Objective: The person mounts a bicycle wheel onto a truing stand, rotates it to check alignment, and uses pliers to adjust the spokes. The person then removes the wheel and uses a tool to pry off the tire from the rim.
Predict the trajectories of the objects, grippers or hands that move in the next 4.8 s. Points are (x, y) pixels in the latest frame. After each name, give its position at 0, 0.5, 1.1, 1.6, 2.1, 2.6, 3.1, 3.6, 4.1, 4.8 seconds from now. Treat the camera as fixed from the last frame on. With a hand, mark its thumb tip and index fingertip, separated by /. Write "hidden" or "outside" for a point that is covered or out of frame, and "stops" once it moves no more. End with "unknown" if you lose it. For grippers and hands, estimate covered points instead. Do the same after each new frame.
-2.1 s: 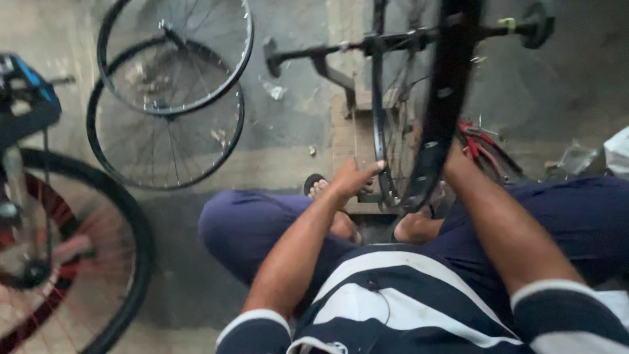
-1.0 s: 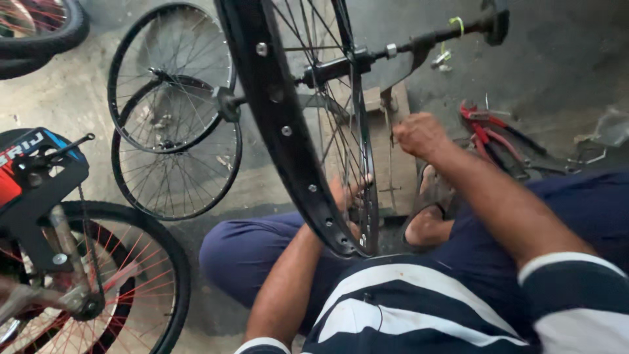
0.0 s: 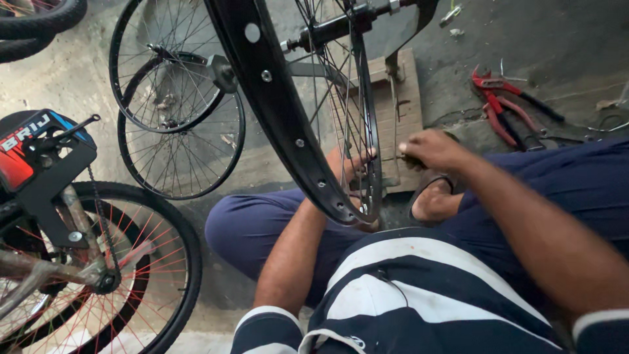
black spoked bicycle wheel: (310, 69) (314, 67) (312, 67) (308, 61) (308, 61) (308, 61) (387, 53) (328, 71) (423, 27) (431, 23)
left hand: (374, 151)/(367, 155) (374, 150)/(367, 154) (371, 149)/(368, 151) (235, 53)/(221, 50) (249, 25)/(241, 35) (257, 22)/(244, 32) (372, 142)/(342, 133) (369, 153)/(368, 154) (381, 137)/(382, 142) (387, 141)/(391, 148)
right hand: (400, 140)/(404, 152) (405, 156)/(405, 148) (405, 149)/(408, 131) outside outside outside (420, 97)/(421, 94) (406, 103)/(410, 102) (423, 85)/(425, 85) (421, 78)/(428, 87)

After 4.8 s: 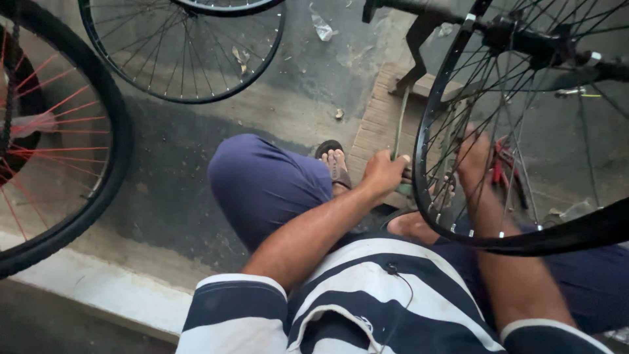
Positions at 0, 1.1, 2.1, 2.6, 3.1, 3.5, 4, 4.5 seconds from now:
black spoked bicycle wheel: (526, 88) (590, 106) (501, 84) (488, 86) (495, 89) (492, 88) (497, 87) (600, 111)
left hand: (405, 158)/(402, 165) (442, 240)/(458, 194) (404, 224)/(405, 218) (399, 219)/(400, 213) (404, 223)/(403, 215) (399, 222)/(403, 215) (402, 220)/(403, 216) (430, 228)/(433, 215)
right hand: (466, 122)/(461, 132) (421, 170)/(417, 179) (421, 171)/(416, 182) (444, 136)/(454, 129) (447, 155)/(426, 158) (457, 160)/(427, 151) (450, 130)/(444, 133) (437, 129)/(445, 129)

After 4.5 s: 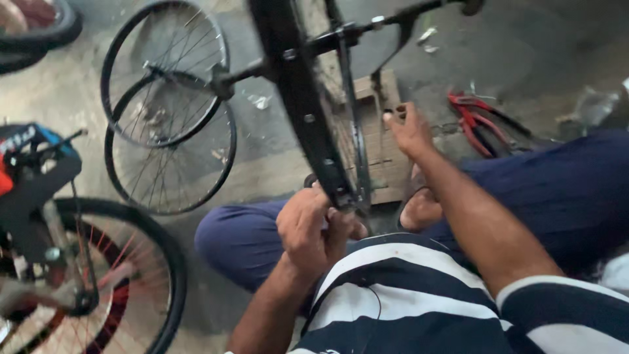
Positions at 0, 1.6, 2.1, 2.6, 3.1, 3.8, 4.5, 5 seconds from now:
black spoked bicycle wheel: (310, 74) (306, 79) (401, 35) (426, 28) (424, 26) (423, 40) (429, 23) (400, 46)
small round metal spoke wrench: hidden hidden hidden (444, 132) (450, 130) (408, 132) (427, 140) (412, 153)
left hand: (346, 209)/(340, 197) (290, 183)/(294, 168) (377, 113)/(369, 96) (393, 109)/(385, 98) (388, 110)/(392, 103) (389, 119)/(392, 110) (421, 143)/(418, 139) (421, 151)/(409, 139)
right hand: (386, 114)/(398, 109) (485, 218)/(489, 213) (619, 140)/(626, 134) (448, 130)/(444, 122) (443, 134)/(438, 121) (414, 146)/(415, 140) (416, 181)/(421, 172) (410, 185)/(412, 178)

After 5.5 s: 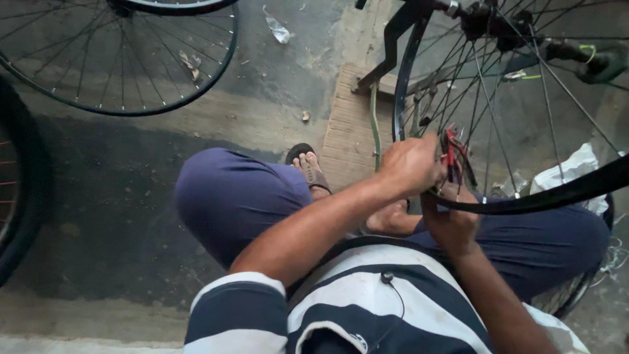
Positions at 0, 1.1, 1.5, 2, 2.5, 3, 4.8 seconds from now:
black spoked bicycle wheel: (511, 74) (503, 80) (502, 67) (501, 69) (494, 78) (496, 83) (511, 79)
small round metal spoke wrench: hidden (426, 167) (445, 178) (422, 162) (400, 136) (415, 157) hidden
left hand: (445, 172)/(430, 154) (426, 175)/(424, 157) (449, 188)/(453, 168) (429, 177)/(426, 158) (403, 140)/(405, 129) (422, 166)/(412, 156) (436, 216)/(448, 196)
right hand: (424, 190)/(429, 186) (448, 201)/(454, 196) (485, 204)/(491, 199) (451, 201)/(458, 192) (458, 205)/(468, 197) (470, 208)/(482, 199) (440, 137)/(428, 129)

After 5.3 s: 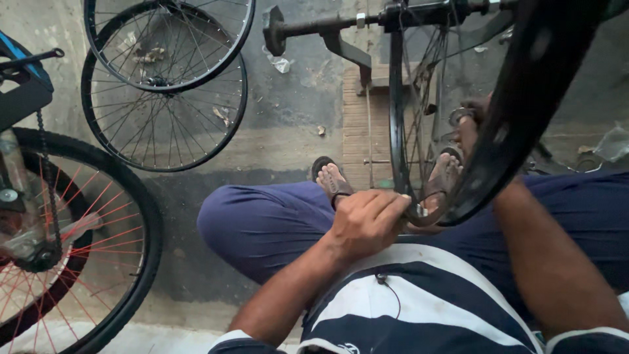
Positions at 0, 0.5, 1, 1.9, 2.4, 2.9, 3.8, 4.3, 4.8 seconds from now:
black spoked bicycle wheel: (477, 64) (470, 67) (475, 69) (476, 63) (485, 49) (477, 49) (473, 43) (469, 47) (458, 55)
small round metal spoke wrench: (461, 117) hidden hidden (451, 139) (426, 152) (422, 154) (411, 129) (421, 141) (423, 150)
left hand: (404, 214)/(406, 196) (394, 204)/(399, 183) (398, 211)/(398, 190) (398, 187)/(397, 165) (427, 131)/(419, 103) (427, 163)/(436, 145) (419, 134)/(423, 123) (427, 146)/(419, 133) (429, 157)/(433, 146)
right hand: (465, 120)/(465, 107) (451, 135)/(450, 127) (431, 162)/(429, 167) (456, 154)/(450, 146) (438, 161)/(427, 143) (440, 181)/(438, 162) (440, 194)/(438, 186) (441, 199)/(441, 190) (448, 208)/(450, 191)

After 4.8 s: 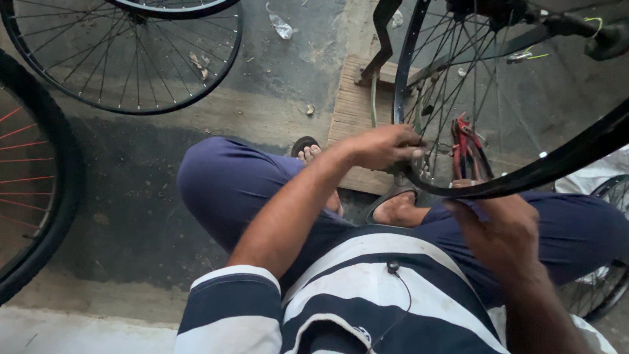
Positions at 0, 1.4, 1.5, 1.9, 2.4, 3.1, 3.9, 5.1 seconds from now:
black spoked bicycle wheel: (501, 59) (512, 45) (511, 46) (501, 55) (503, 58) (490, 56) (487, 80) (494, 56)
small round metal spoke wrench: (418, 148) (431, 157) (425, 154) (415, 145) (418, 147) (406, 146) (436, 127) (416, 143)
left hand: (425, 155)/(425, 147) (430, 171)/(434, 156) (427, 160)/(429, 143) (420, 157)/(419, 141) (431, 153)/(413, 135) (406, 152)/(407, 133) (399, 197)/(407, 176) (424, 130)/(426, 119)
right hand: (451, 202)/(458, 185) (445, 190)/(449, 181) (440, 188)/(445, 179) (456, 189)/(462, 180) (432, 189)/(434, 178) (412, 160)/(402, 144) (430, 141)/(440, 123) (418, 154)/(420, 140)

